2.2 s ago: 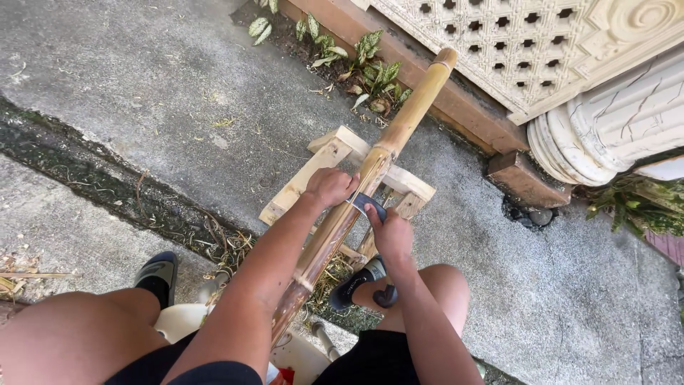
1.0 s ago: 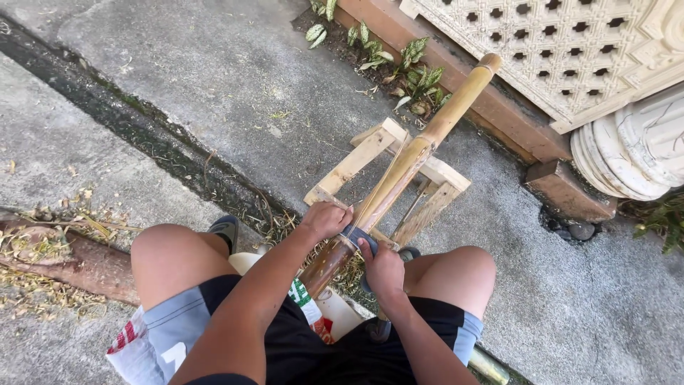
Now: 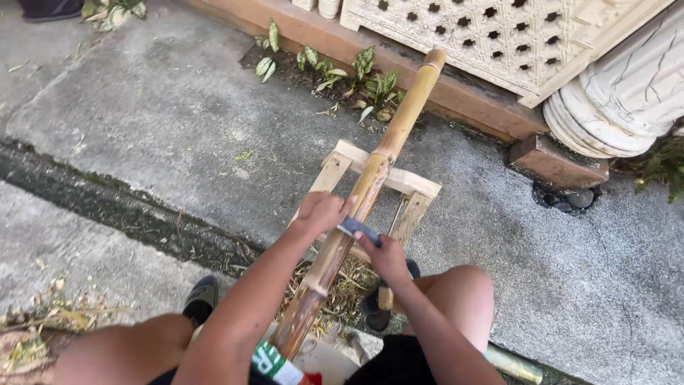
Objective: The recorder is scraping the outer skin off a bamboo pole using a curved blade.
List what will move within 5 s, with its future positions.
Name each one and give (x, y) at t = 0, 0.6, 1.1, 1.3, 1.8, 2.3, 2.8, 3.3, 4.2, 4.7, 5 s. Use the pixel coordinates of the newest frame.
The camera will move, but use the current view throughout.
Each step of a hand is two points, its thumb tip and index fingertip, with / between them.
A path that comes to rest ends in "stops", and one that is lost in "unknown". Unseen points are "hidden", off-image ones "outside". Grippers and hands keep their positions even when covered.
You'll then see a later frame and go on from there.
curved blade knife: (361, 231) (395, 166) (396, 164) (396, 165) (394, 170) (399, 161) (399, 167) (396, 176) (380, 205) (369, 227) (360, 245)
left hand: (355, 198)/(335, 217) (388, 139)/(377, 143) (392, 134)/(377, 148) (392, 136)/(374, 155) (391, 137)/(373, 156) (398, 130)/(380, 151) (393, 137)/(377, 156) (386, 143)/(371, 166) (368, 169)/(357, 189) (358, 191)/(345, 211) (348, 208)/(336, 229)
right hand: (356, 239)/(374, 255) (391, 161)/(401, 182) (389, 163)/(405, 182) (389, 165)/(406, 182) (385, 170)/(402, 184) (390, 163)/(408, 179) (391, 167)/(407, 184) (387, 175)/(404, 192) (371, 206)/(389, 220) (360, 228)/(380, 242) (351, 247)/(371, 260)

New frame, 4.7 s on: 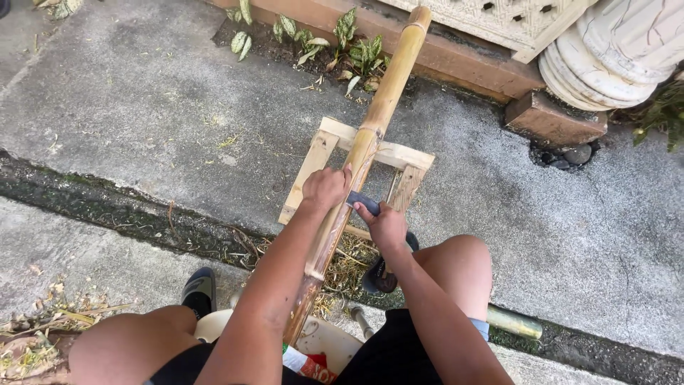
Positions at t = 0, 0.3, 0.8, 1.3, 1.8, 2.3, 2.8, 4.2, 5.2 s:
curved blade knife: (364, 203) (357, 223) (344, 249) (333, 268) (329, 272) (319, 282) (346, 223) (390, 146) (390, 164)
left hand: (349, 167)/(338, 189) (340, 186)/(330, 209) (327, 212)/(317, 236) (315, 232)/(305, 254) (311, 234)/(300, 260) (301, 244)/(289, 266) (338, 182)/(316, 210) (389, 109)/(367, 129) (384, 126)/(364, 148)
right hand: (355, 205)/(377, 218) (347, 226)/(369, 237) (333, 253)/(357, 261) (323, 273)/(348, 283) (320, 278)/(344, 285) (313, 295)/(333, 294) (341, 230)/(356, 243) (389, 148)/(399, 161) (388, 166)/(398, 176)

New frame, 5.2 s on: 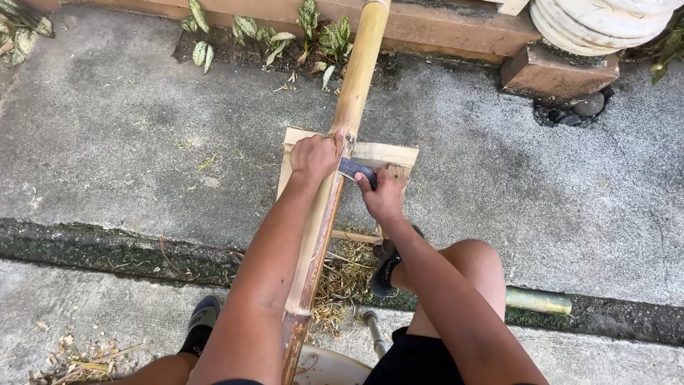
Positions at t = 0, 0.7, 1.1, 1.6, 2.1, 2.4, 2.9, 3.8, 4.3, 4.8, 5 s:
curved blade knife: (359, 172) (348, 222) (333, 268) (323, 296) (317, 303) (306, 314) (344, 210) (358, 148) (357, 149) (357, 159) (357, 162)
left hand: (342, 131)/(329, 157) (326, 185)/(316, 207) (311, 232)/(302, 252) (299, 259)/(292, 282) (293, 268)/(288, 288) (280, 279)/(273, 301) (336, 172)/(311, 196) (351, 110)/(334, 129) (344, 111)/(331, 129) (341, 120)/(331, 141) (339, 123)/(328, 145)
right hand: (355, 176)/(371, 183) (344, 227)/(360, 235) (331, 272)/(351, 277) (320, 302)/(342, 306) (316, 310)/(338, 315) (305, 324)/(326, 322) (342, 214)/(356, 226) (357, 150)/(368, 164) (356, 151)/(367, 163) (354, 161)/(367, 171) (355, 163)/(364, 170)

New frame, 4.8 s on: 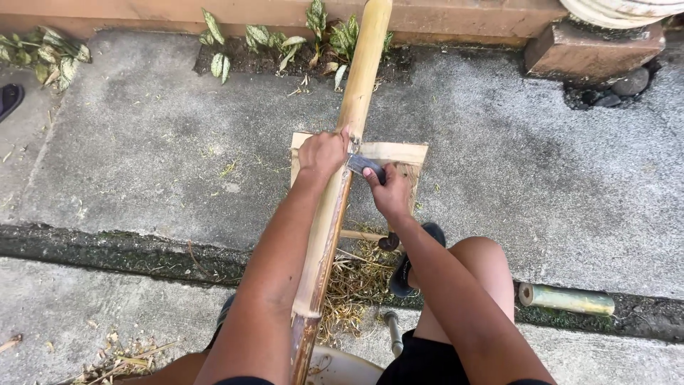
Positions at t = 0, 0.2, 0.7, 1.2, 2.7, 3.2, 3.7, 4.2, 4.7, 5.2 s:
curved blade knife: (367, 168) (367, 170) (361, 200) (352, 234) (331, 308) (387, 218) (397, 150) (386, 134) (382, 145) (379, 139)
bamboo pole: (337, 186) (337, 186) (337, 186) (337, 186) (337, 186) (337, 186) (348, 175) (344, 176) (348, 185) (350, 183)
left hand: (346, 128)/(339, 150) (345, 132)/(336, 155) (337, 161)/(329, 188) (328, 198)/(319, 219) (300, 277)/(297, 296) (305, 252)/(291, 250) (335, 279)/(312, 234) (338, 284)/(318, 242) (348, 281)/(326, 250) (330, 264)/(318, 247)
right hand: (364, 170)/(379, 179) (364, 172)/(375, 178) (357, 201)/(373, 207) (350, 236)/(367, 242) (330, 313)/(348, 309) (390, 215)/(387, 229) (400, 149)/(399, 163) (391, 138)/(397, 150) (383, 145)/(401, 152) (381, 143)/(401, 144)

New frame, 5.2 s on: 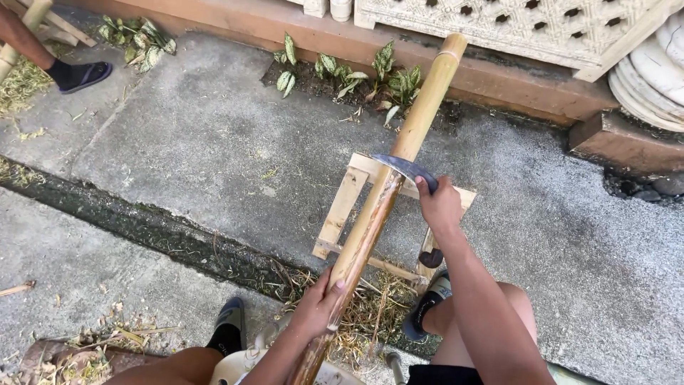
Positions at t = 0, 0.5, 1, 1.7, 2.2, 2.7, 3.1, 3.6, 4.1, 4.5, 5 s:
curved blade knife: (416, 173) (414, 176) (416, 172) (417, 178) (420, 178) (420, 181) (419, 184) (419, 186) (417, 190) (412, 196) (404, 212)
left hand: (341, 281)/(332, 263) (334, 278)/(333, 264) (343, 279)/(335, 264) (412, 140)/(395, 152) (411, 143)/(392, 161) (411, 145)/(393, 167) (407, 150)/(391, 170) (407, 152)/(392, 173) (401, 153)/(385, 181) (396, 159)/(379, 187) (386, 177)/(376, 194)
right hand: (417, 178)/(436, 184) (414, 181)/(435, 187) (417, 179)/(437, 190) (418, 183)/(435, 196) (415, 182)/(434, 194) (415, 184)/(434, 196) (415, 188)/(432, 200) (414, 189)/(430, 203) (411, 193)/(429, 203) (405, 199)/(422, 210) (398, 216)/(420, 223)

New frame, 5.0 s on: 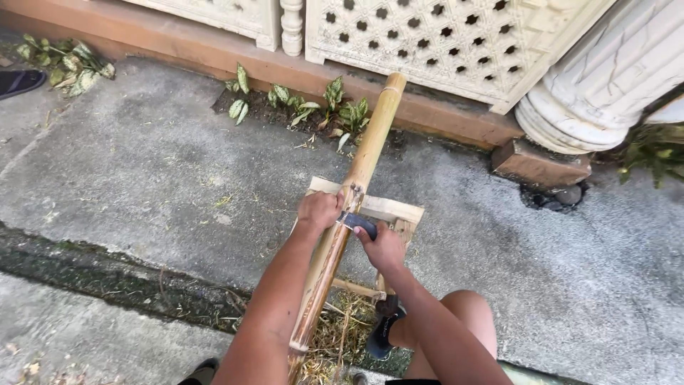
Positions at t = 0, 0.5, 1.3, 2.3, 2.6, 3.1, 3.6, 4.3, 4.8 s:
curved blade knife: (359, 225) (351, 241) (304, 317) (298, 321) (306, 298) (302, 311) (366, 215) (361, 183) (362, 191)
left hand: (342, 192)/(332, 208) (333, 209)/(324, 232) (281, 282)/(274, 302) (274, 286)/(266, 311) (286, 263)/(278, 286) (282, 268)/(274, 287) (283, 198)/(281, 211) (350, 152)/(338, 168) (347, 160)/(335, 182)
right hand: (355, 229)/(374, 234) (344, 249)/(366, 256) (298, 328)/(325, 327) (293, 327)/(319, 328) (297, 305)/(323, 306) (294, 314)/(315, 318) (370, 223)/(386, 239) (358, 186)/(379, 196) (356, 194)/(377, 201)

